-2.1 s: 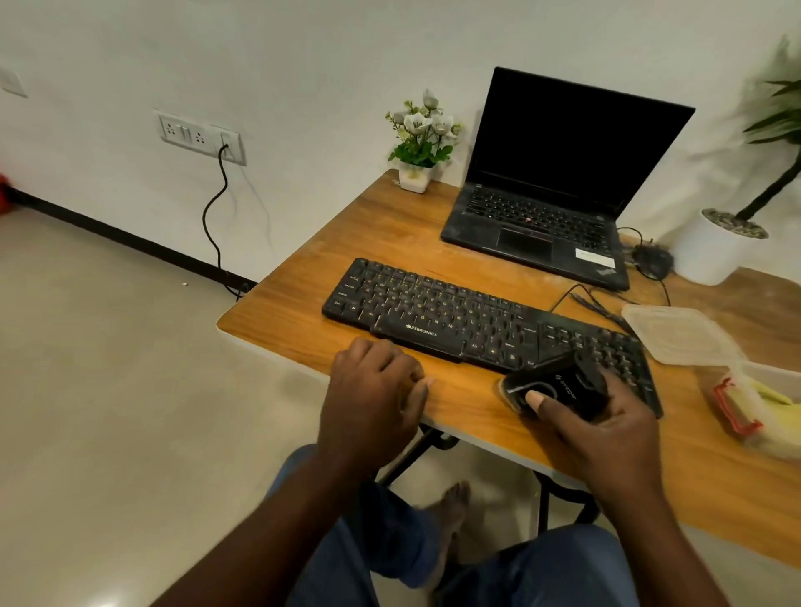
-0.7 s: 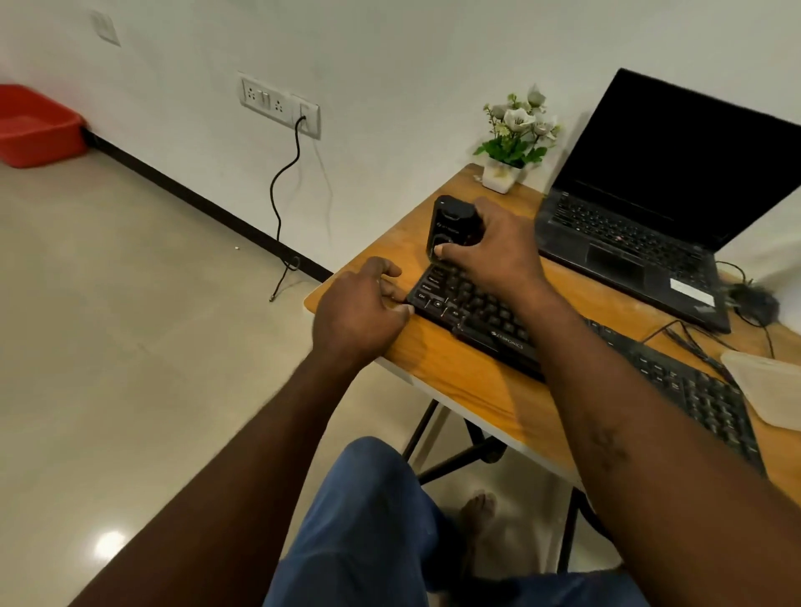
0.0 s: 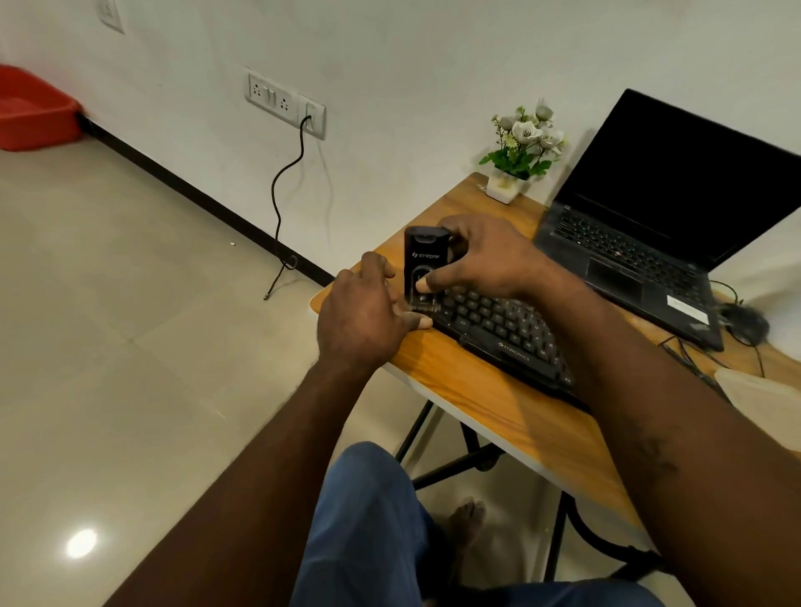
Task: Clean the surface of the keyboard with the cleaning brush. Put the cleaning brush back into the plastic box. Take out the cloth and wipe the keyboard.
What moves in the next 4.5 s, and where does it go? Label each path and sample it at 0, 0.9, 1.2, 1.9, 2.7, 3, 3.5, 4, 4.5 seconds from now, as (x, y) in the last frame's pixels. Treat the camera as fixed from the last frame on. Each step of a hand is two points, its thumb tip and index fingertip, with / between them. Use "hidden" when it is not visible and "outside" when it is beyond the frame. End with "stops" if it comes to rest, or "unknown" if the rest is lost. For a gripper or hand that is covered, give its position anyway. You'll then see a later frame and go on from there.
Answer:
black cleaning brush: (425, 267) (615, 389) (740, 516) outside (797, 554) (800, 556) (798, 555) (799, 565) (799, 565)
left hand: (431, 316)/(389, 269) (479, 332)/(458, 315) (653, 471)/(636, 444) outside/(786, 511) outside/(791, 516) outside/(779, 514) outside/(793, 503) outside outside
right hand: (424, 283)/(430, 252) (607, 408)/(629, 364) (735, 530)/outside outside outside outside outside outside outside

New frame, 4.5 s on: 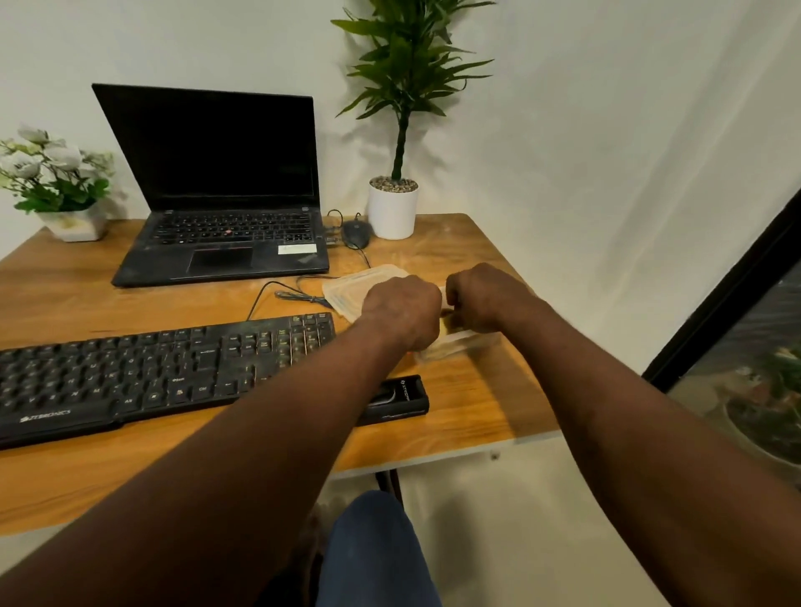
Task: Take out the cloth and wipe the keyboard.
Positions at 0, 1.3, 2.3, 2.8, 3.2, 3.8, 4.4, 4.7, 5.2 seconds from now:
yellow cloth: (444, 324) outside outside outside outside outside outside outside outside
left hand: (423, 314)/(419, 310) outside outside outside outside outside outside outside outside
right hand: (452, 320)/(453, 305) outside outside outside outside outside outside outside outside

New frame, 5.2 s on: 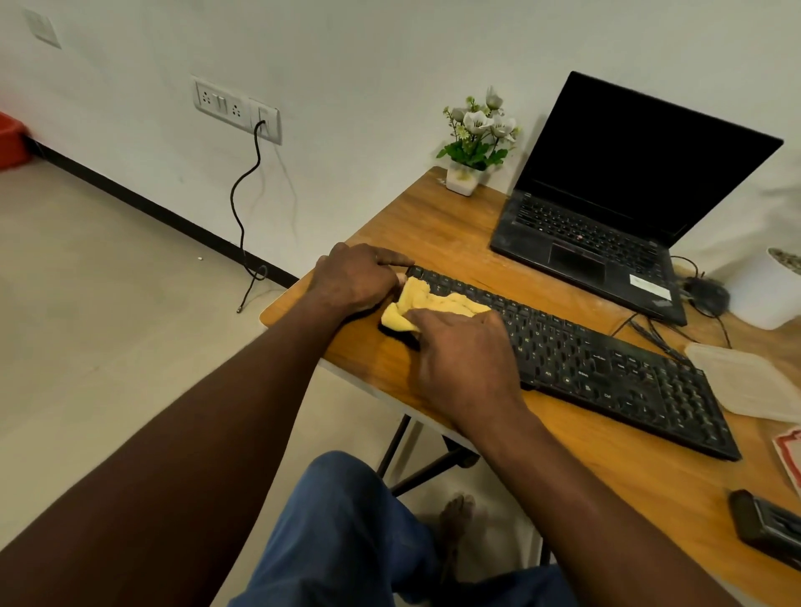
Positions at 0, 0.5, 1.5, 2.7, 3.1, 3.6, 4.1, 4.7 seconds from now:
yellow cloth: (428, 305) (416, 312) (444, 317) (439, 306) (425, 300) (533, 291) (451, 286) (449, 280)
left hand: (400, 267)/(412, 256) (392, 266)/(410, 253) (407, 273)/(413, 258) (403, 294)/(409, 269) (399, 297)/(409, 269) (401, 294)/(409, 269) (400, 298)/(405, 273) (399, 299)/(410, 268)
right hand: (417, 330)/(405, 298) (405, 342)/(386, 317) (440, 351)/(413, 317) (449, 315)/(439, 304) (427, 316)/(415, 302) (558, 263)/(548, 263) (443, 301)/(427, 276) (435, 285)/(431, 273)

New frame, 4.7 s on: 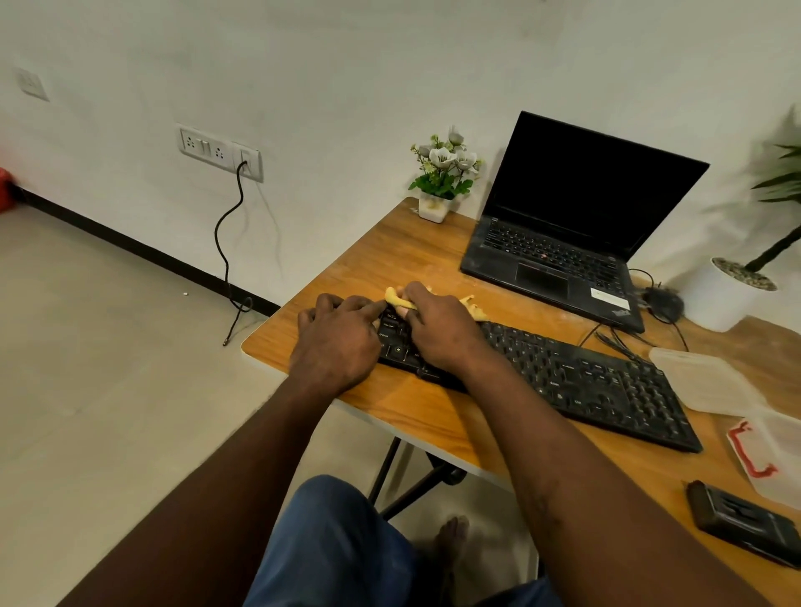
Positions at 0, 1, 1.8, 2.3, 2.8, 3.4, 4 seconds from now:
yellow cloth: (419, 302) (498, 322) (426, 337) (422, 345) (533, 399) (463, 326) (511, 340)
left hand: (373, 322)/(384, 293) (375, 320)/(388, 293) (380, 322)/(388, 293) (373, 320)/(388, 293) (371, 319)/(384, 295) (398, 324)/(397, 301) (404, 329)/(390, 303)
right hand: (407, 307)/(403, 296) (506, 330)/(512, 329) (409, 372)/(395, 343) (396, 376)/(384, 332) (528, 445)/(504, 398) (428, 344)/(417, 330) (512, 348)/(516, 320)

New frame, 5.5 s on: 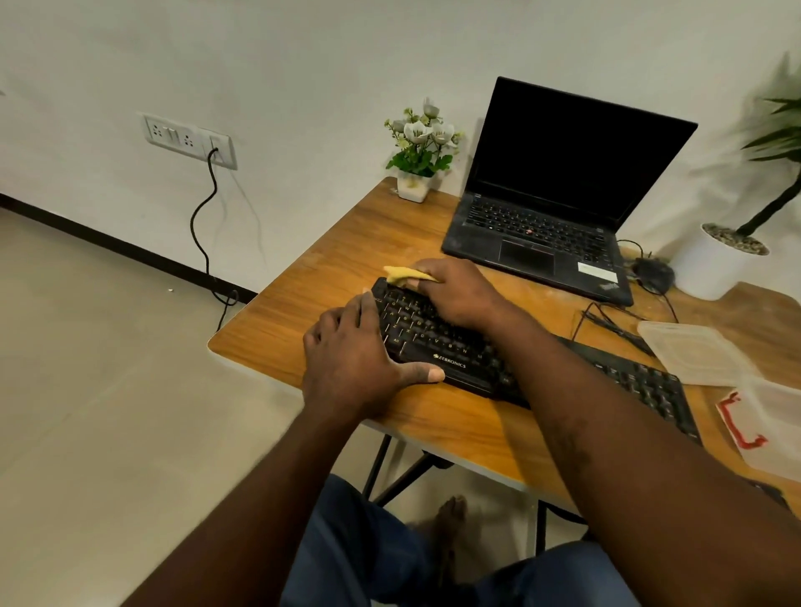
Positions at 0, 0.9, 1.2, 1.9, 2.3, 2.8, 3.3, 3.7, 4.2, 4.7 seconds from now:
yellow cloth: (408, 274) (468, 319) (562, 341) (540, 321) (519, 294) (500, 307) (497, 320) (513, 316) (453, 327) (575, 377)
left hand: (444, 365)/(365, 286) (444, 362)/(368, 287) (447, 365)/(373, 284) (466, 372)/(401, 281) (476, 373)/(426, 291) (473, 371)/(427, 291) (471, 373)/(425, 292) (472, 375)/(426, 291) (459, 368)/(407, 285) (472, 374)/(407, 281)
right hand: (412, 279)/(403, 285) (482, 343)/(452, 310) (577, 352)/(550, 329) (536, 309)/(527, 321) (533, 294)/(515, 277) (512, 315)/(487, 299) (515, 328)/(496, 317) (513, 318)/(494, 313) (441, 356)/(415, 334) (606, 402)/(569, 371)

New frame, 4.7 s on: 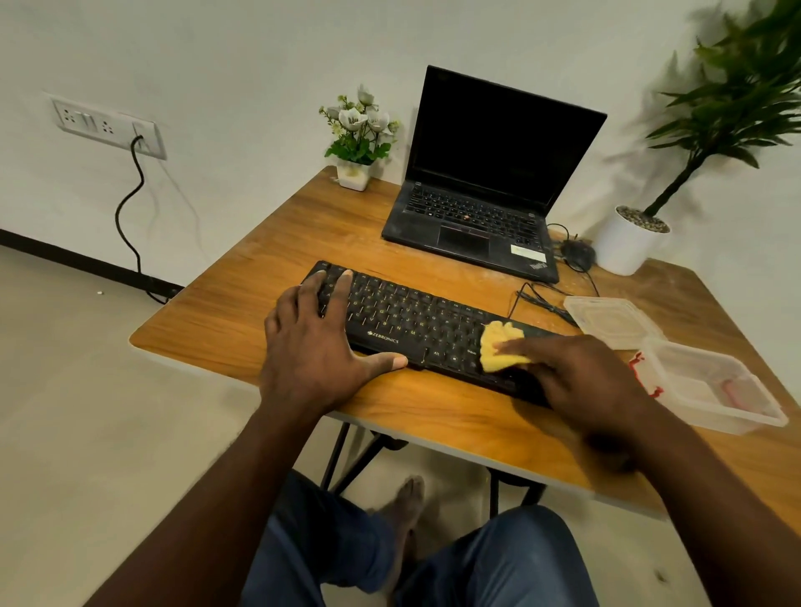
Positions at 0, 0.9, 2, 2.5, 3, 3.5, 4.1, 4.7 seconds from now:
yellow cloth: (502, 347) (515, 360) (490, 314) (425, 286) (514, 319) (490, 325) (573, 365) (492, 314)
left hand: (406, 350)/(340, 264) (400, 341)/(348, 268) (451, 370)/(440, 357) (453, 370)/(441, 357) (452, 369)/(439, 355) (450, 368)/(439, 355) (458, 377)/(443, 359) (491, 387)/(477, 373)
right hand: (529, 368)/(496, 342) (529, 403)/(510, 361) (497, 316)/(496, 310) (415, 283)/(421, 288) (493, 305)/(496, 301) (490, 347)/(475, 322) (582, 358)/(571, 341) (504, 327)/(491, 308)

